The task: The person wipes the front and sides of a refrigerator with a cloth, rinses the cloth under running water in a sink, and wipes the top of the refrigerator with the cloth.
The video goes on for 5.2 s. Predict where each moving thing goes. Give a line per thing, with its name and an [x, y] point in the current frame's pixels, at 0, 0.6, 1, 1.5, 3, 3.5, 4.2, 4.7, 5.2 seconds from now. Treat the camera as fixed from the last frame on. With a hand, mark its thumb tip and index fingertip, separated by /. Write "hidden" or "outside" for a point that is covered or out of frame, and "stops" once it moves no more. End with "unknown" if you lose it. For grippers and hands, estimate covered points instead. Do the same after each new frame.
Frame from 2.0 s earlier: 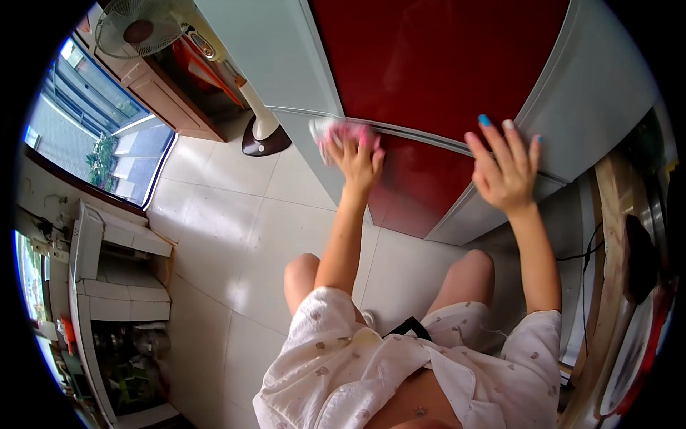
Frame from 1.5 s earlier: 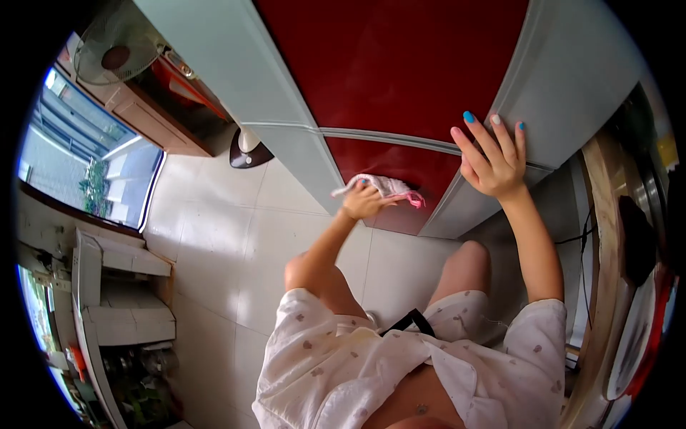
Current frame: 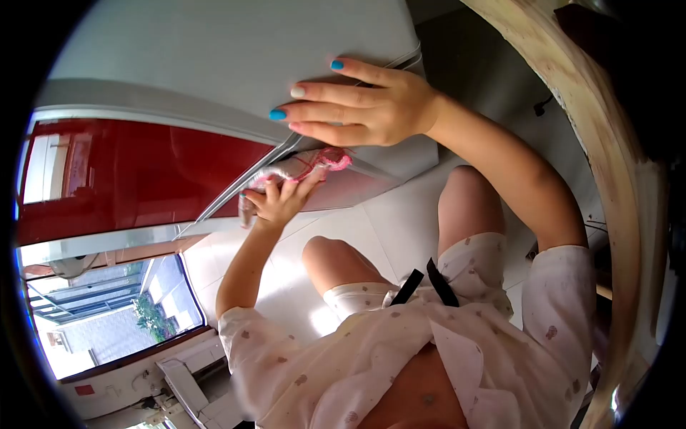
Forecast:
white cloth with pink trim: [295, 171] [262, 190] [373, 172] [318, 209] [357, 191] [204, 219] [188, 233] [244, 221] [302, 217]
left hand: [320, 179]/[322, 163] [281, 194]/[272, 181] [371, 179]/[370, 176] [301, 210]/[299, 214] [369, 186]/[383, 177] [225, 213]/[201, 222] [205, 223]/[193, 226] [254, 212]/[250, 216] [280, 222]/[285, 216]
right hand: [329, 127]/[308, 118] [320, 127]/[305, 125] [314, 114]/[296, 121] [315, 113]/[301, 118] [320, 106]/[302, 115] [327, 115]/[306, 124] [322, 126]/[292, 132] stops

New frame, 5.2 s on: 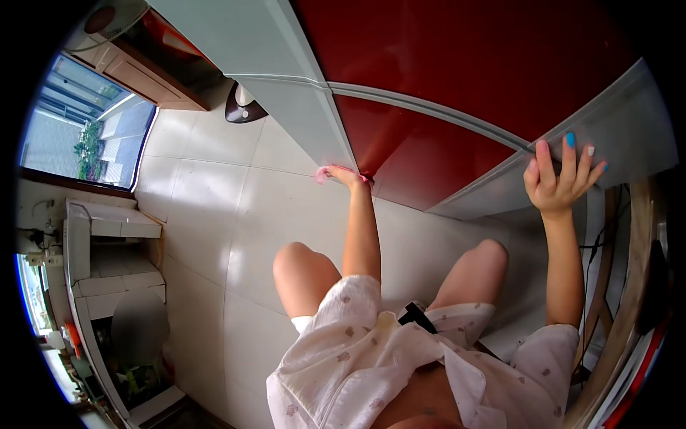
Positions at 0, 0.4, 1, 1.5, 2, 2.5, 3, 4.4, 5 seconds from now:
white cloth with pink trim: [334, 174] [268, 102] [348, 191] [391, 181] [398, 203] [422, 179] [490, 162] [583, 196] [600, 210]
left hand: [314, 161]/[314, 158] [299, 113]/[271, 109] [337, 181]/[345, 177] [417, 184]/[387, 169] [379, 196]/[392, 187] [399, 148]/[421, 135] [479, 194]/[489, 172] [467, 160]/[464, 118] [475, 163]/[475, 123]
right hand: [535, 154]/[533, 142] [539, 158]/[538, 143] [537, 163]/[549, 145] [538, 164]/[552, 148] [536, 161]/[536, 142] [548, 188]/[560, 176] [481, 230]/[518, 214] [542, 148]/[589, 170] [592, 190]/[605, 196]

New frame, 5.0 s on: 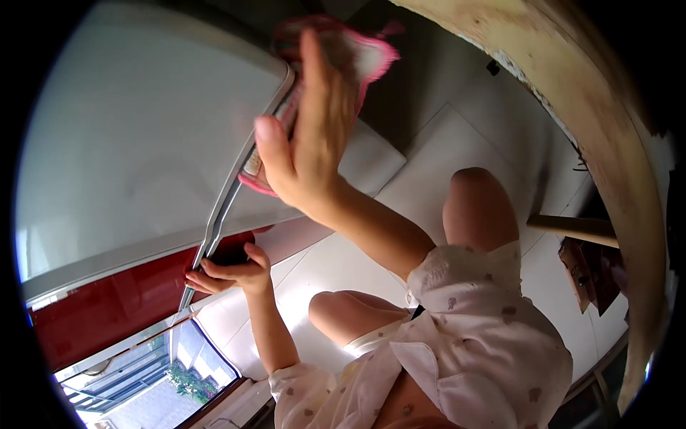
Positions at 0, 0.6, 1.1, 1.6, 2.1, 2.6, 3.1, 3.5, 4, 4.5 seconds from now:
white cloth with pink trim: [338, 80] [360, 130] [389, 170] [335, 204] [374, 192] [391, 157] [279, 152] [372, 148] [346, 158] [320, 141]
left hand: [246, 241]/[196, 263] [247, 242]/[196, 265] [246, 242]/[196, 262] [247, 242]/[198, 260] [247, 243]/[197, 261] [236, 239]/[224, 257] [245, 239]/[204, 250] [244, 239]/[205, 245] [244, 240]/[202, 248] [244, 240]/[201, 251]
right hand: [268, 129]/[321, 58] [334, 148]/[364, 106] [398, 152]/[386, 145] [358, 181]/[339, 175] [383, 172]/[370, 166] [395, 139]/[383, 128] [295, 116]/[315, 50] [367, 109]/[355, 108] [349, 126]/[354, 100] [331, 87]/[309, 75]

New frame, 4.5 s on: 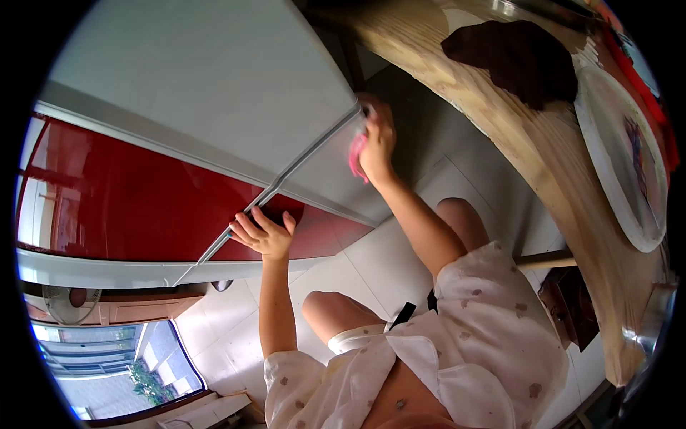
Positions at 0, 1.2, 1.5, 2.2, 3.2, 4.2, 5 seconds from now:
white cloth with pink trim: [360, 146] [289, 181] [338, 132] [299, 176] [230, 235] [109, 378] [94, 391]
left hand: [283, 210]/[248, 206] [263, 236]/[253, 229] [233, 263]/[214, 257] [233, 262]/[216, 257] [255, 282]/[248, 274] [119, 395]/[132, 370] [99, 394]/[101, 387]
right hand: [374, 114]/[361, 105] [275, 215]/[268, 198] [329, 170]/[314, 158] [297, 204]/[284, 193] [249, 245]/[230, 242] [78, 345]/[87, 365] [68, 371]/[80, 373]

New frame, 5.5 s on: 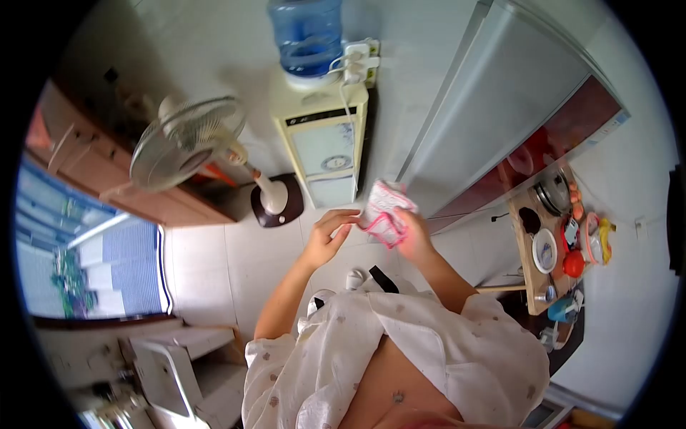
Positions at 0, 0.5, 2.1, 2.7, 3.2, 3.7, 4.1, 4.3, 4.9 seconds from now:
white cloth with pink trim: [387, 212] [481, 7] hidden hidden hidden [424, 160] [381, 170] [386, 170] [415, 132]
left hand: [353, 229]/[358, 223] [370, 135]/[376, 138] unknown
right hand: [395, 208]/[387, 196] [484, 34]/outside unknown

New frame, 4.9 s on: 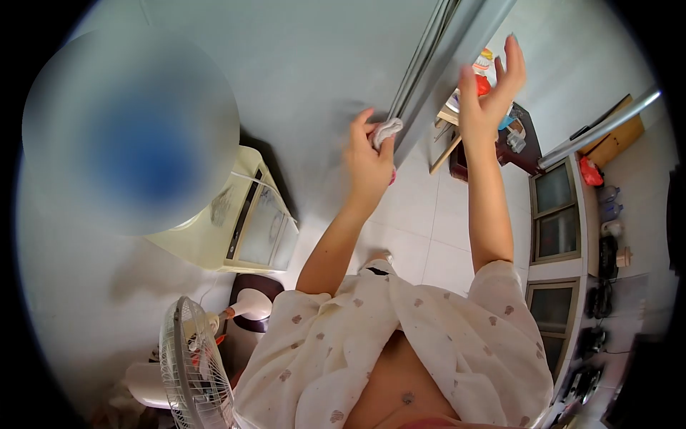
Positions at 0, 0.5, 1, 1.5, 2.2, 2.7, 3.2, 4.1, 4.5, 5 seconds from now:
white cloth with pink trim: [387, 134] [404, 127] [406, 120] [354, 169] [364, 181] [369, 186] [412, 117] [376, 176] [372, 182] [381, 165]
left hand: [384, 135]/[379, 116] [401, 127]/[399, 120] [401, 126]/[401, 118] [398, 137]/[399, 131] [382, 159]/[384, 153] [366, 190]/[367, 185] [406, 126]/[410, 117] [372, 178]/[373, 171] [370, 184]/[370, 184] [376, 167]/[378, 165]
right hand: [463, 68]/[503, 42] [439, 42]/[500, 28] stops

